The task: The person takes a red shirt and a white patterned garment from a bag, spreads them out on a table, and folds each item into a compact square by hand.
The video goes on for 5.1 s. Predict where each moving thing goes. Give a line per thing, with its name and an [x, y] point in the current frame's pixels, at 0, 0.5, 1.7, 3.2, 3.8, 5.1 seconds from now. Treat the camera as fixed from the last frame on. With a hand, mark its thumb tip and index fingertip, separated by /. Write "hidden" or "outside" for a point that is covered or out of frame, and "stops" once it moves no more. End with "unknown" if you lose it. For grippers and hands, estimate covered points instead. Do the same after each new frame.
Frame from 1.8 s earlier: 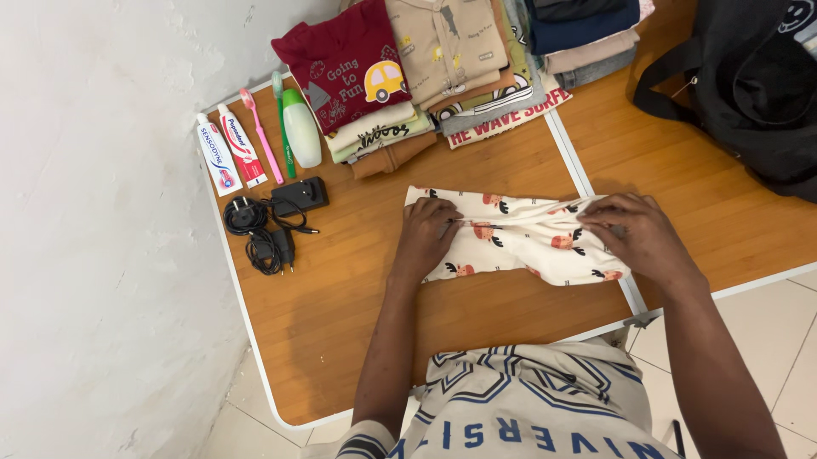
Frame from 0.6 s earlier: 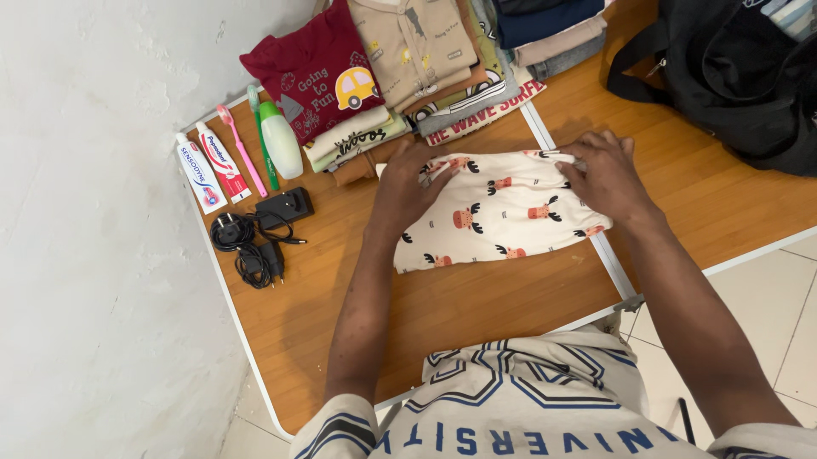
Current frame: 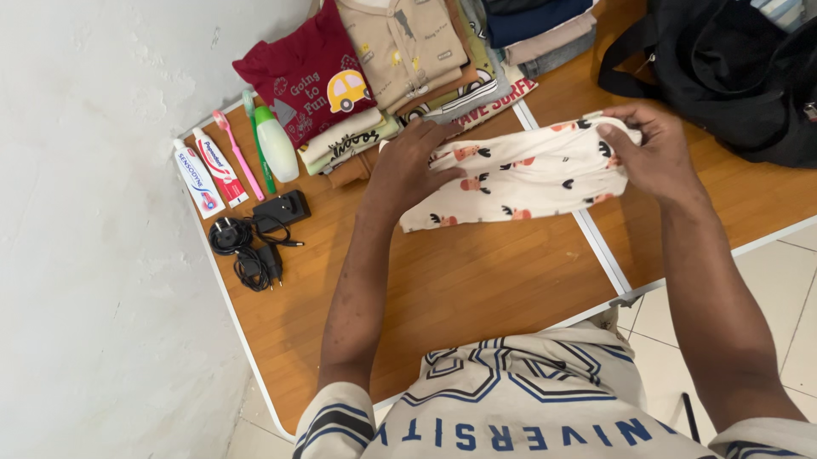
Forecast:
white reindeer-print shorts: [513, 173] [512, 154] [526, 251] [505, 211] [493, 216] [512, 201]
left hand: [462, 175]/[457, 128] [485, 206]/[488, 169] [466, 220]/[465, 213] [520, 227]/[500, 178] [452, 192]/[417, 153] [546, 282]/[551, 226]
right hand: [601, 132]/[599, 122] [573, 174]/[583, 139] [611, 199]/[601, 196] [514, 182]/[521, 138] [499, 195]/[518, 136] [525, 145]/[546, 100]

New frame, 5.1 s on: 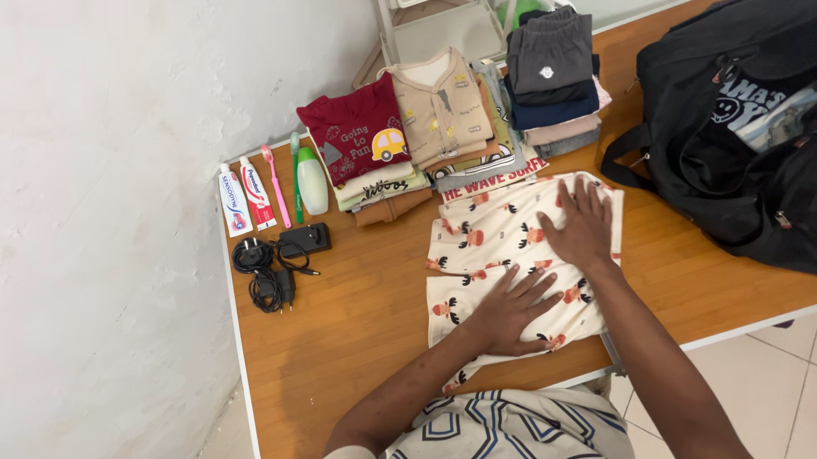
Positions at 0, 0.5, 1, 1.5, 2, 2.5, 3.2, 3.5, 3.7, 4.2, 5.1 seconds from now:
white reindeer-print shorts: [523, 265] [559, 256] [561, 253] [572, 250] [565, 248] [559, 259] [555, 268] [554, 271] [554, 278] [551, 274] [549, 260]
left hand: [549, 347]/[558, 294] [567, 308]/[588, 259] [559, 279]/[584, 241] [558, 339]/[573, 293] [490, 305]/[521, 297] [456, 318]/[496, 304] [549, 313]/[562, 279] [538, 331]/[541, 284] [538, 351]/[539, 296] [526, 241]/[520, 213] [540, 158]/[523, 138]
right hand: [539, 217]/[562, 181] [608, 226]/[622, 199] [568, 336]/[573, 300] [591, 311]/[591, 305] [614, 334]/[604, 310] [628, 351]/[623, 327] [569, 312]/[582, 271] [557, 328]/[579, 279] [553, 343]/[577, 288] [586, 292]/[601, 252] [550, 275]/[550, 251]

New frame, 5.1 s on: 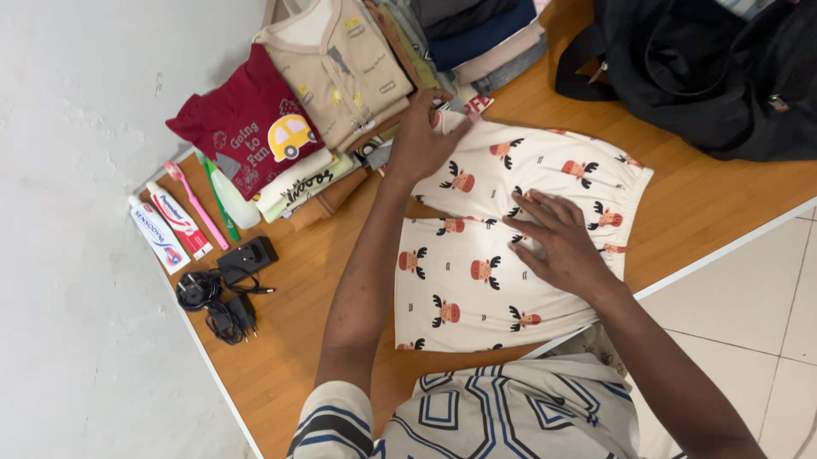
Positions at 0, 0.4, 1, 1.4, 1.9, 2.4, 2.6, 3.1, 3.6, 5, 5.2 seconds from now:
white reindeer-print shorts: [508, 235] [514, 238] [520, 238] [519, 238] [518, 242] [519, 241] [515, 239] [517, 246] [541, 215] [526, 249] [533, 252]
left hand: [472, 120]/[449, 98] [466, 124]/[460, 106] [527, 176]/[535, 153] [535, 204]/[530, 153] [525, 219]/[517, 144] [482, 163]/[481, 126] [460, 151]/[470, 114] [461, 150]/[462, 134] [441, 134]/[438, 114] [487, 315]/[471, 294] [518, 254]/[503, 216]
right hand: [513, 249]/[507, 222] [513, 252]/[508, 223] [533, 240]/[522, 213] [551, 195]/[559, 155] [540, 204]/[578, 150] [585, 179]/[599, 150] [613, 178]/[618, 157] [638, 167]/[644, 166] [682, 137]/[684, 124] [617, 282]/[613, 262] [565, 256]/[555, 237]

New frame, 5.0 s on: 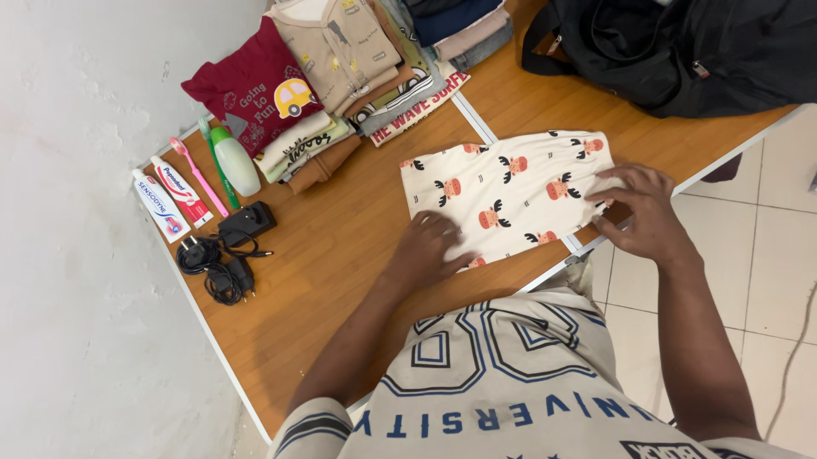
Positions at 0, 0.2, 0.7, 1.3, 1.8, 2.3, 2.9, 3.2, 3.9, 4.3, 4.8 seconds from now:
white reindeer-print shorts: [508, 195] [515, 197] [512, 193] [511, 202] [515, 200] [519, 190] [520, 179] [517, 173] [511, 181] [516, 127] [489, 167]
left hand: [475, 257]/[459, 241] [501, 201]/[486, 167] [494, 206]/[476, 156] [496, 213]/[472, 168] [487, 214]/[466, 172] [482, 219]/[480, 185] [500, 234]/[483, 189] [491, 231]/[475, 186] [432, 155]/[431, 131] [411, 117]/[416, 97] [401, 215]/[410, 202]
right hand: [594, 221]/[588, 202] [545, 198]/[534, 180] [484, 192]/[484, 153] [520, 187]/[549, 131] [483, 236]/[478, 193] [486, 215]/[479, 179] [515, 204]/[527, 153] [538, 191]/[556, 147] [576, 155]/[582, 133] [608, 105]/[610, 88] [566, 195]/[564, 184]

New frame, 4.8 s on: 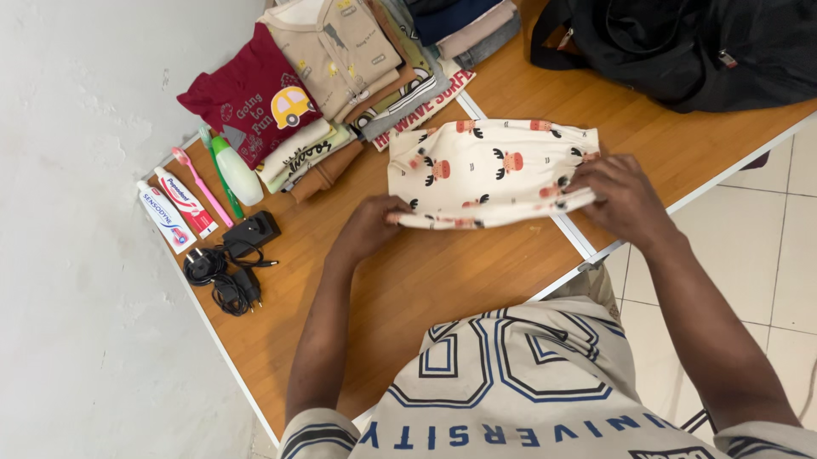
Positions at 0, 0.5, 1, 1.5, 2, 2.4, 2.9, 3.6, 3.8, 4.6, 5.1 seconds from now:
white reindeer-print shorts: [493, 173] [490, 185] [498, 192] [490, 192] [496, 192] [496, 191] [494, 191] [495, 195] [494, 195] [498, 213] [501, 205]
left hand: [403, 224]/[412, 211] [466, 223]/[461, 203] [477, 239]/[473, 202] [443, 182]/[424, 151] [462, 192]/[444, 156] [469, 195]/[448, 154] [468, 195]/[446, 154] [429, 170]/[425, 147] [412, 168]/[421, 145] [415, 215]/[417, 197] [467, 218]/[467, 188]
right hand: [574, 201]/[571, 190] [562, 217]/[566, 197] [519, 213]/[523, 156] [513, 213]/[515, 157] [456, 185]/[443, 156] [480, 184]/[491, 134] [499, 174]/[506, 129] [518, 168]/[522, 135] [542, 150]/[535, 131] [543, 191]/[534, 177] [494, 199]/[487, 185]

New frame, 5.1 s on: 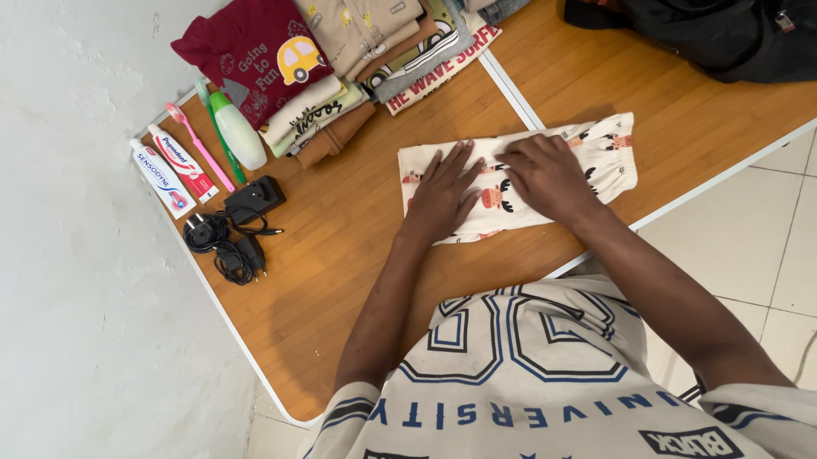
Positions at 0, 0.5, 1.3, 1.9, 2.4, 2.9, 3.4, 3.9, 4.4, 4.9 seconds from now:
white reindeer-print shorts: [514, 181] [506, 186] [500, 172] [511, 165] [505, 149] stops
left hand: [479, 194]/[480, 161] [443, 178]/[440, 160] [448, 175]/[447, 142] [467, 237]/[476, 205] [441, 199]/[446, 183] [436, 200]/[435, 175] [414, 183]/[421, 158] [500, 203]/[506, 166] [497, 201]/[497, 158] [492, 196]/[493, 162]
right hand: [508, 175]/[501, 159] [572, 150]/[567, 132] [565, 138]/[563, 119] [535, 224]/[522, 194] [556, 183]/[554, 169] [560, 188]/[560, 163] [579, 156]/[564, 148] [609, 149]/[632, 116] [597, 155]/[613, 141] [588, 164]/[611, 119]

